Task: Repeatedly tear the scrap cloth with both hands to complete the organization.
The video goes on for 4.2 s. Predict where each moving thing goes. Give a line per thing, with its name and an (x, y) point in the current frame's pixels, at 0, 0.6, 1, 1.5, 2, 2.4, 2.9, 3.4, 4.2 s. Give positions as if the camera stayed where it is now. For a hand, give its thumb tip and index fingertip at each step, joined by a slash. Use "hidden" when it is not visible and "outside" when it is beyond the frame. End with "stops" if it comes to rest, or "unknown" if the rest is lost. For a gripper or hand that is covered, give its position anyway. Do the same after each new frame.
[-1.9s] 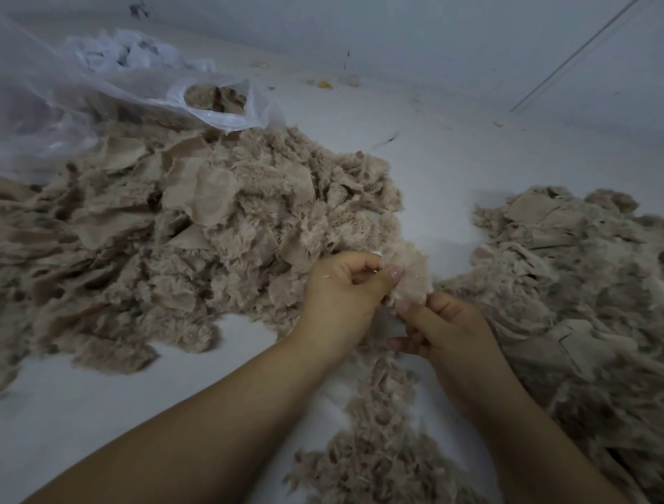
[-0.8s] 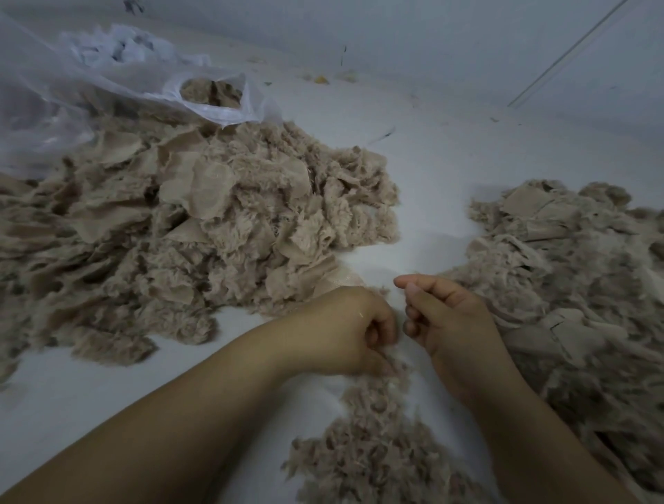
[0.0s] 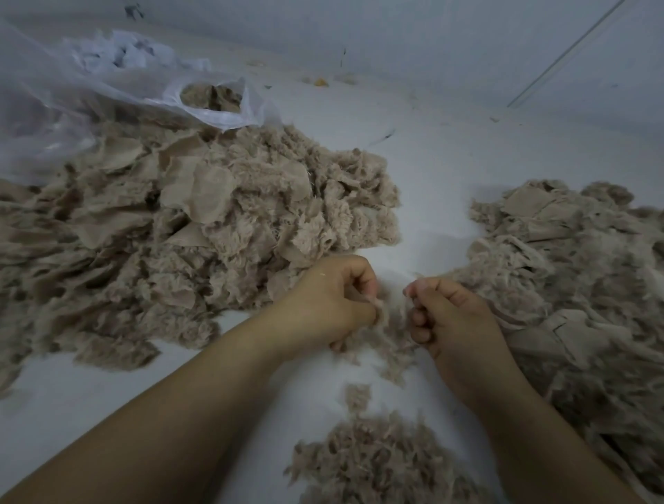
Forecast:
small tuft of beige cloth shreds: (380, 330) (392, 329) (414, 336) (394, 349) (386, 373) hidden hidden hidden hidden
crumpled beige cloth clump: hidden hidden hidden hidden hidden hidden hidden (394, 316) (406, 358)
left hand: (368, 308)/(364, 301) (379, 323)/(389, 300) (401, 327)/(403, 334) (378, 312)/(393, 310) (417, 353)/(382, 309) (420, 399)/(404, 394) (433, 300)/(453, 298) (358, 299)/(380, 295) (393, 332)/(386, 336)
right hand: (414, 282)/(404, 296) (434, 273)/(425, 285) (454, 270)/(448, 290) (461, 268)/(459, 292) (440, 273)/(435, 290) (449, 280)/(438, 282) (467, 282)/(456, 287) (447, 288)/(432, 267) (419, 290)/(405, 279)

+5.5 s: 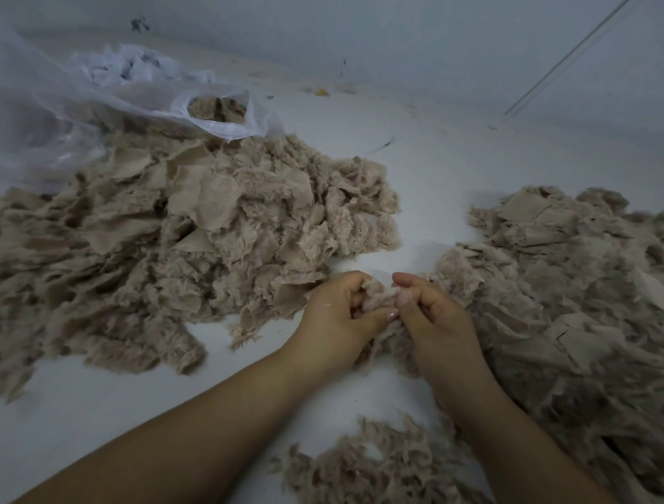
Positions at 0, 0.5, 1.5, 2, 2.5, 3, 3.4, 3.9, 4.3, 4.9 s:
crumpled beige cloth clump: (384, 310) (382, 308) (380, 303) (405, 308) (406, 311) (396, 316) (395, 313) (387, 319) (379, 308) (346, 232)
left hand: (392, 306)/(382, 302) (370, 288)/(374, 301) (366, 288)/(375, 280) (387, 316)/(387, 309) (378, 322)/(385, 321) (348, 262)/(355, 288) (396, 333)/(374, 328) (386, 357)/(364, 366) (376, 297)/(365, 313) (344, 244)/(349, 245)
right hand: (400, 292)/(387, 315) (384, 318)/(406, 337) (407, 316)/(396, 303) (421, 280)/(415, 308) (414, 283)/(411, 314) (405, 289)/(402, 326) (403, 287)/(393, 314) (394, 291)/(396, 317) (393, 294)/(398, 315) (429, 269)/(433, 317)

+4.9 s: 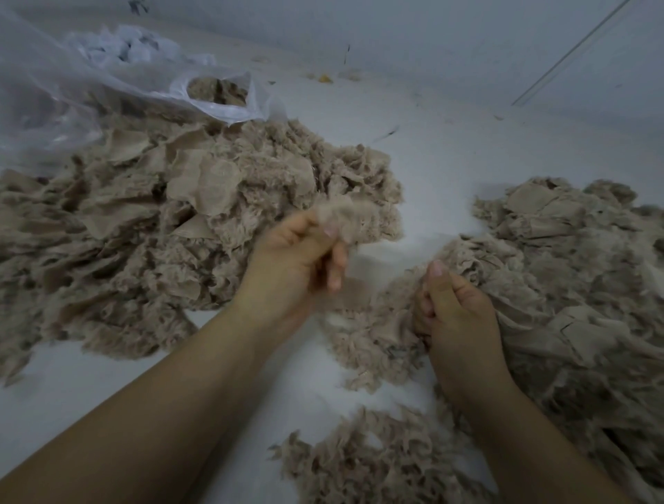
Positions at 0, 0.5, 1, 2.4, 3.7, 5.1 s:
fuzzy beige cloth scrap: (376, 338) (387, 334) (377, 310) (376, 266) hidden hidden
folded beige cloth scrap: hidden hidden hidden hidden (398, 301) (368, 281)
left hand: (346, 232)/(352, 233) (390, 298)/(386, 311) (370, 255)/(355, 293) (366, 257)/(362, 270) (377, 297)/(377, 300) (341, 249)/(347, 254)
right hand: (433, 259)/(436, 308) (422, 269)/(402, 282) (396, 281)/(386, 295) (385, 291)/(381, 304) (420, 281)/(412, 269) (431, 290)/(423, 270)

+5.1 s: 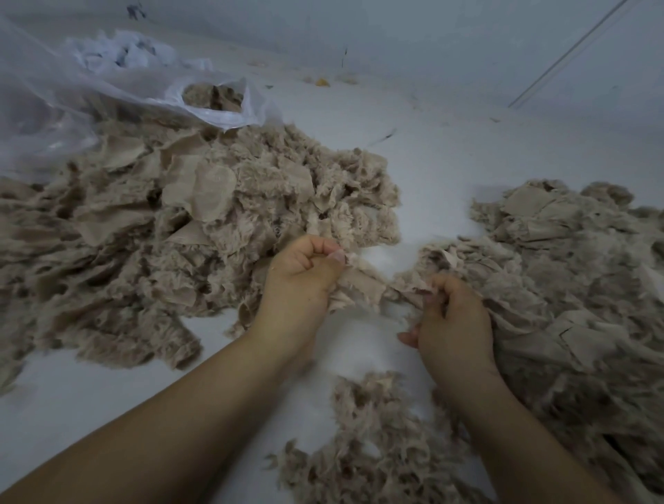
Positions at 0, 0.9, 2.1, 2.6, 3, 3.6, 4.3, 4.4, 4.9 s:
long beige cloth scrap: hidden hidden (389, 280) (388, 280) (378, 276) (347, 261) (349, 261) (359, 274) (371, 271)
left hand: (337, 254)/(343, 259) (352, 259)/(363, 261) (389, 290)/(375, 300) (392, 279)/(375, 294) (369, 256)/(371, 294) (336, 241)/(330, 276) (337, 241)/(334, 270) (351, 254)/(342, 285) (351, 268)/(344, 283)
right hand: (429, 294)/(421, 274) (394, 291)/(393, 304) (401, 284)/(391, 304) (395, 288)/(409, 325) (376, 295)/(386, 321) (380, 352)/(365, 342) (368, 339)/(373, 342) (379, 341)/(367, 324) (420, 285)/(396, 294)

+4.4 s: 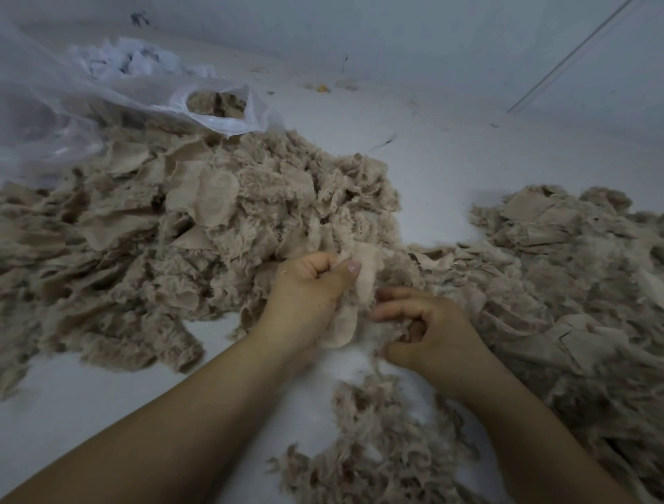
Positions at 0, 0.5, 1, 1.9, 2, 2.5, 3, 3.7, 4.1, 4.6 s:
ragged beige cloth patch: hidden hidden hidden hidden hidden hidden hidden (346, 390) (366, 386) (374, 319)
left hand: (353, 259)/(344, 289) (353, 273)/(346, 287) (340, 280)/(334, 283) (365, 290)/(391, 285) (353, 289)/(387, 288) (377, 294)/(370, 269) (330, 275)/(315, 282) (344, 324)/(340, 328) (350, 402)/(348, 375) (376, 322)/(358, 311)
right hand: (380, 346)/(369, 328) (421, 289)/(397, 298) (418, 291)/(414, 282) (435, 263)/(397, 284) (426, 267)/(401, 279) (401, 291)/(410, 270) (361, 340)/(362, 321) (392, 341)/(372, 360) (375, 352)/(366, 347) (381, 301)/(371, 340)

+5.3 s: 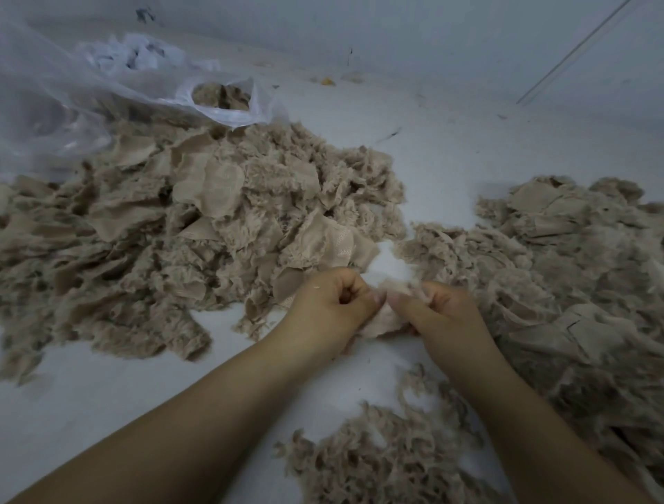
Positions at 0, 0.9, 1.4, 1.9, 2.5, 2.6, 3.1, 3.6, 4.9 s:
ragged beige cloth patch: (390, 310) (374, 332) (390, 295) (399, 291) (414, 279) (403, 282) (398, 288) (304, 202) (291, 214)
left hand: (375, 289)/(362, 307) (395, 284)/(389, 267) (415, 292)/(373, 315) (381, 300)/(373, 311) (386, 299)/(368, 331) (414, 321)/(386, 328) (414, 372)/(398, 361) (346, 231)/(346, 222) (399, 299)/(407, 301)
right hand: (392, 294)/(395, 317) (374, 304)/(380, 321) (402, 282)/(402, 297) (404, 276)/(410, 308) (421, 268)/(425, 310) (411, 273)/(416, 314) (396, 284)/(419, 324) (428, 261)/(402, 294) (447, 263)/(433, 246)

